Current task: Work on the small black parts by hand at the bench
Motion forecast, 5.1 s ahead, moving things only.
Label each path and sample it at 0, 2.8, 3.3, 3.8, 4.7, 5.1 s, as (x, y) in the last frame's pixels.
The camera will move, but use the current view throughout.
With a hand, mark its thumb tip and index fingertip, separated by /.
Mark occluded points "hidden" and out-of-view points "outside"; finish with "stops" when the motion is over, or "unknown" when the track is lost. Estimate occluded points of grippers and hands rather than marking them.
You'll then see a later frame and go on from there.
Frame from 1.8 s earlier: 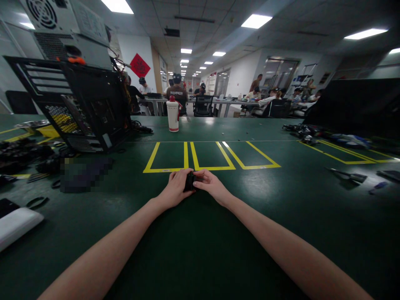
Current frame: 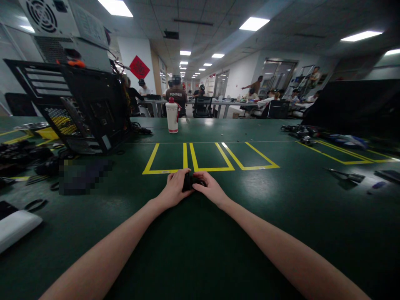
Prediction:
small black plastic part: (189, 182) (85, 241) (190, 178) (192, 182) (191, 186) (191, 187)
left hand: (192, 190)/(192, 172) (92, 242)/(107, 217) (194, 185)/(196, 173) (199, 190)/(196, 170) (194, 196)/(196, 175) (195, 197)/(196, 175)
right hand: (194, 185)/(194, 175) (238, 248)/(228, 237) (197, 177)/(196, 176) (197, 182)/(195, 175) (196, 193)/(194, 180) (196, 188)/(195, 179)

